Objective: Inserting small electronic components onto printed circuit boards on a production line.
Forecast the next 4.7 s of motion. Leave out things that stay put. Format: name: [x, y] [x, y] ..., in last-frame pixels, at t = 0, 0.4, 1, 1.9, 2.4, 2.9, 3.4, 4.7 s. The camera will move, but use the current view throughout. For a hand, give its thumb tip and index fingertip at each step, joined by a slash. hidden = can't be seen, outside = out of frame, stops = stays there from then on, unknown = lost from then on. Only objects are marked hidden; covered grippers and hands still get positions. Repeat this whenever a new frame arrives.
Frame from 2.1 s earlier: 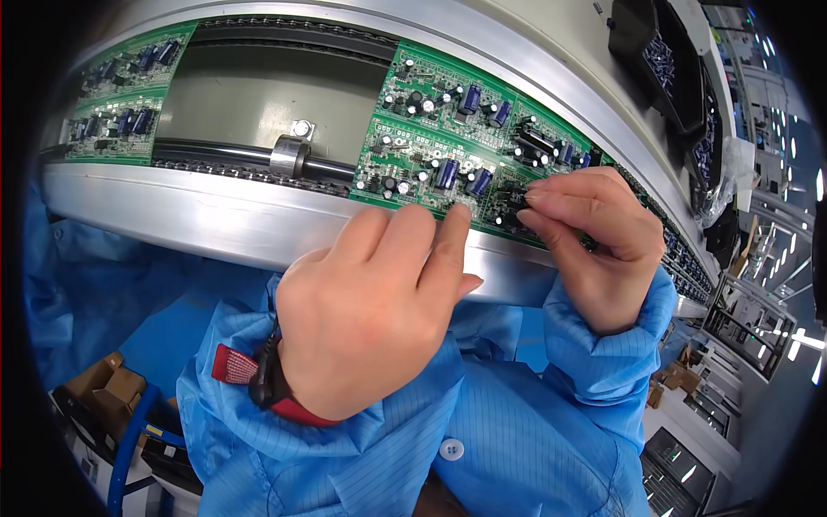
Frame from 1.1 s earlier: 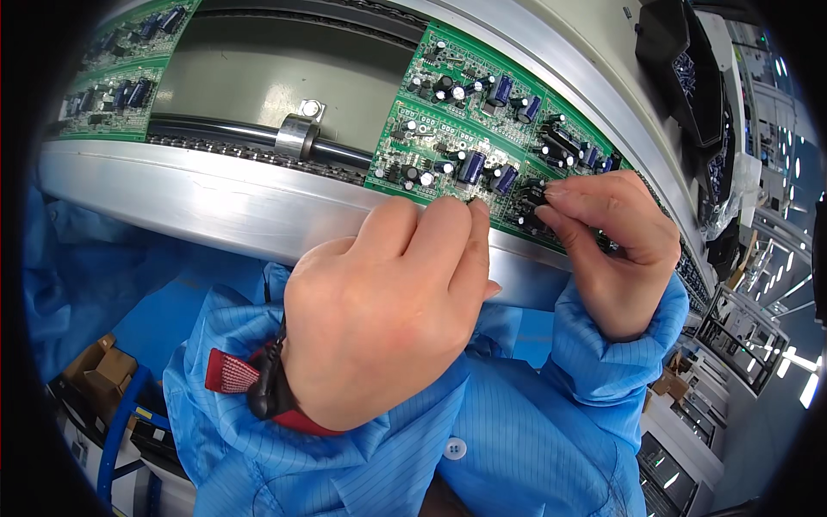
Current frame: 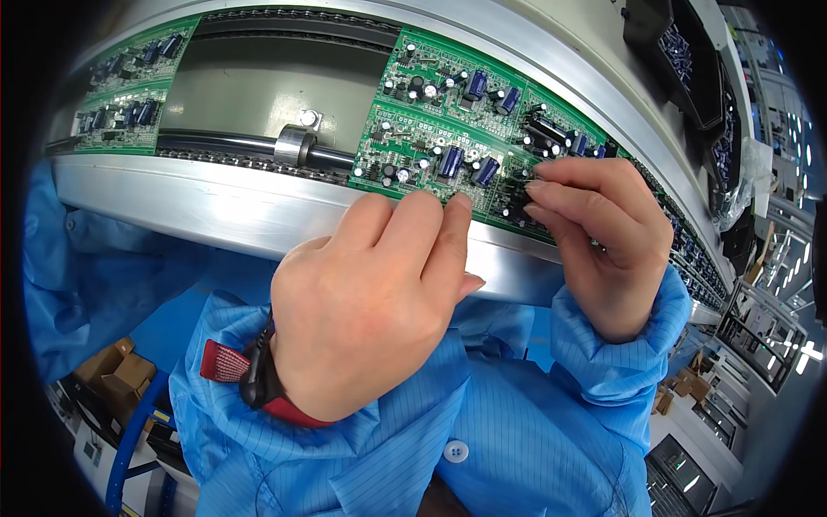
black cylindrical capacitor: hidden hidden hidden [550, 309] [496, 368] [442, 67] [420, 67] [418, 71]
left hand: [455, 268]/[455, 206] [460, 279]/[454, 210] [348, 354]/[507, 257] [513, 298]/[517, 315] [462, 361]/[466, 356] [303, 182]/[314, 146] [336, 186]/[355, 139] [334, 181]/[356, 140]
right hand: [548, 210]/[542, 199] [551, 208]/[551, 189] [452, 371]/[460, 366] [538, 326]/[605, 278] [523, 361]/[559, 356] [491, 104]/[479, 63] [467, 91]/[453, 69] [490, 95]/[457, 84]

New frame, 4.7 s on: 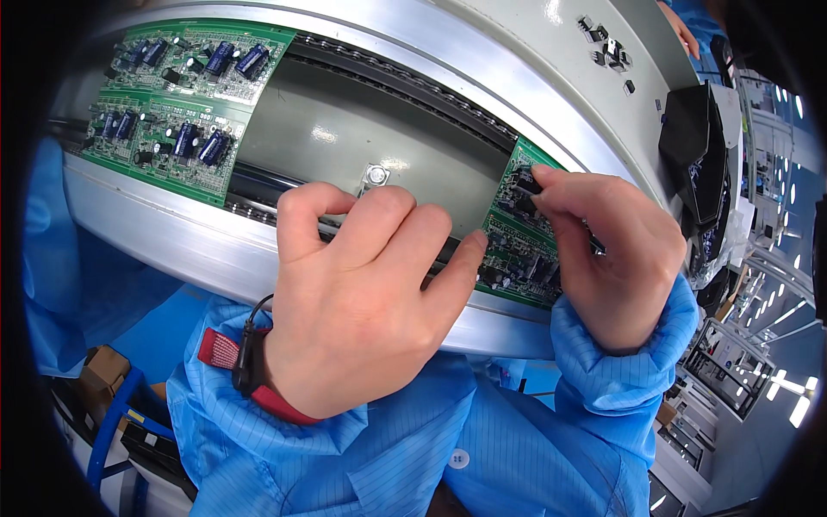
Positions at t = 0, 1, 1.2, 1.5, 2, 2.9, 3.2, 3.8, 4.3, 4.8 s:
black cylindrical capacitor: [527, 185] [560, 202] stops
black cylindrical capacitor: hidden hidden hidden hidden hidden hidden [662, 318] [587, 343] [583, 359] [588, 363]
left hand: [432, 266]/[464, 236] [423, 316]/[441, 272] [465, 421]/[510, 411] [499, 409]/[529, 393] [598, 355]/[597, 351] [536, 387]/[548, 377] [538, 371]/[554, 361] [567, 346]/[564, 345] [566, 354]/[560, 368] [562, 367]/[560, 368]
right hand: [571, 214]/[560, 210] [721, 282]/[728, 271] [733, 260]/[737, 254] [736, 246]/[736, 243] outside [737, 260]/[743, 246] [641, 333]/[680, 309] [565, 356]/[619, 324] [565, 371]/[617, 342] [565, 375]/[627, 364]

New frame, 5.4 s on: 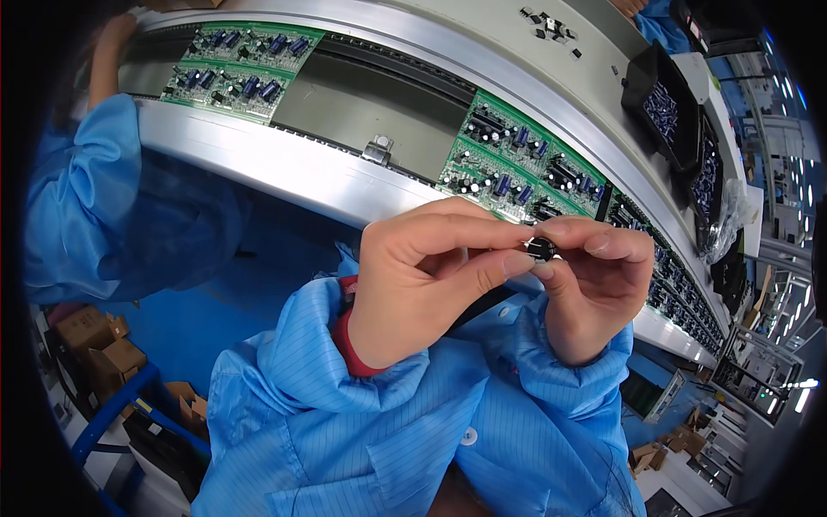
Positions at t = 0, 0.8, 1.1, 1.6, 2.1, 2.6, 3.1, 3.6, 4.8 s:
black cylindrical capacitor: [540, 248] [538, 234] [531, 229] [501, 282] [527, 190] [478, 175] [478, 171] [474, 169] [466, 170]
left hand: [510, 273]/[517, 243] [495, 265]/[503, 236] [493, 259]/[499, 238] [486, 281]/[486, 271] [424, 259]/[423, 230] [466, 256]/[436, 221] stops
right hand: [526, 271]/[591, 248] [525, 255]/[599, 230] [520, 253]/[590, 242] [499, 302]/[543, 290] [541, 226]/[564, 221] [503, 198]/[512, 182] [504, 193]/[519, 182] [498, 191]/[510, 188] [494, 191]/[500, 194]

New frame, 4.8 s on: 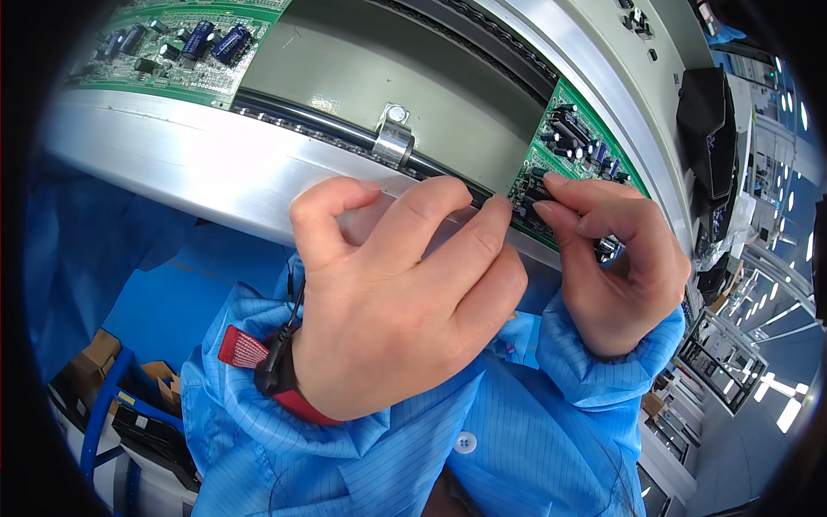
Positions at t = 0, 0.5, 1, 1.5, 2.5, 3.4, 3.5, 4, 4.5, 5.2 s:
right hand: [560, 215]/[582, 235] [569, 218]/[579, 228] [610, 274]/[627, 288] [580, 308]/[592, 321] [717, 280]/[720, 275] [701, 240]/[704, 233] [702, 243]/[705, 236] [694, 237]/[700, 230] [697, 238]/[700, 235] [700, 226]/[705, 223]

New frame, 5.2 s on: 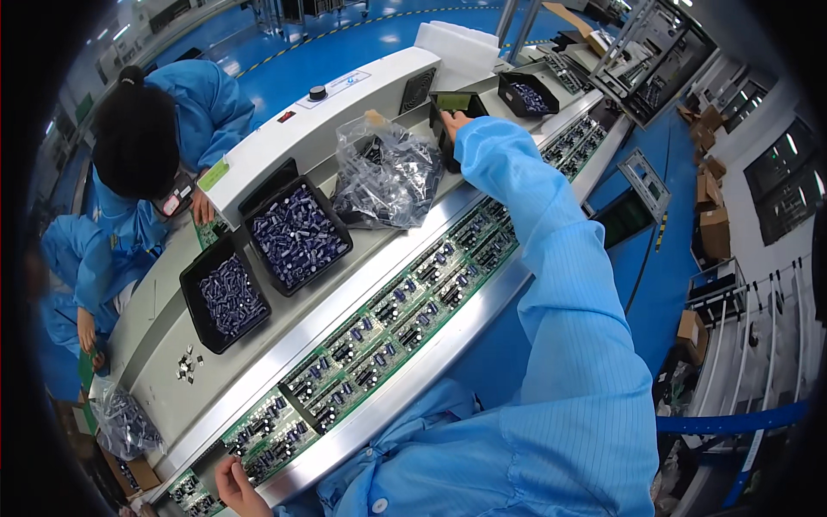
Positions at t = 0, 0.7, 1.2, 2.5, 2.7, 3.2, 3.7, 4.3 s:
handful of small black and silver components: hidden hidden hidden [446, 127] [290, 252] [153, 389] [181, 350] [185, 352]
left hand: [236, 462]/[234, 455] [229, 465]/[229, 458] [222, 472]/[222, 464] [237, 489]/[232, 481] [243, 482]/[236, 475] [183, 406]/[168, 391] [206, 357]/[190, 353] [197, 348]/[192, 345]
right hand: [443, 128]/[443, 116] [449, 126]/[455, 120] [446, 113]/[458, 111] [469, 101]/[451, 126] [355, 170]/[335, 200] [156, 332]/[176, 351] [197, 321]/[195, 313] [207, 310]/[192, 310]

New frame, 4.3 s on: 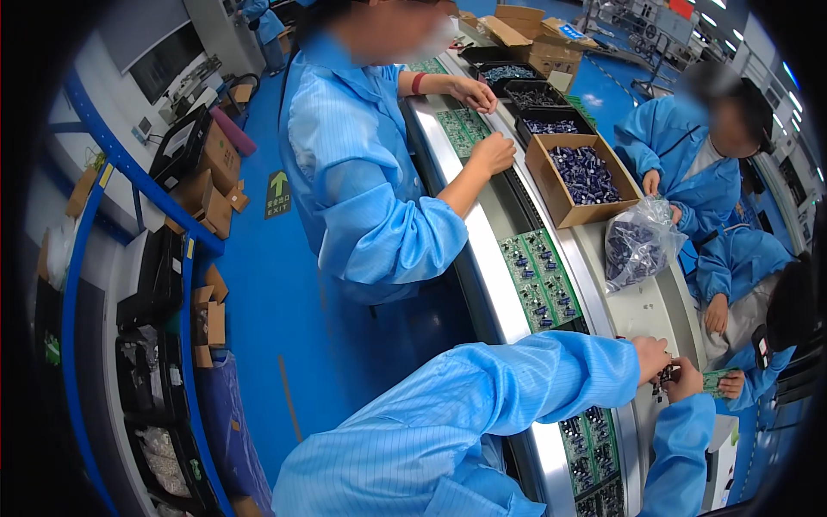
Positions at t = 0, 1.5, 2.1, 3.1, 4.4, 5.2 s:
left hand: [653, 368]/[656, 362] [659, 365]/[659, 357] [662, 319]/[662, 316] [630, 412]/[631, 401] [631, 435]/[624, 423] [624, 452]/[626, 439]
right hand: [668, 385]/[674, 368] [698, 403]/[701, 393] outside [613, 514]/[622, 516] [609, 505]/[622, 497] [611, 505]/[624, 497]

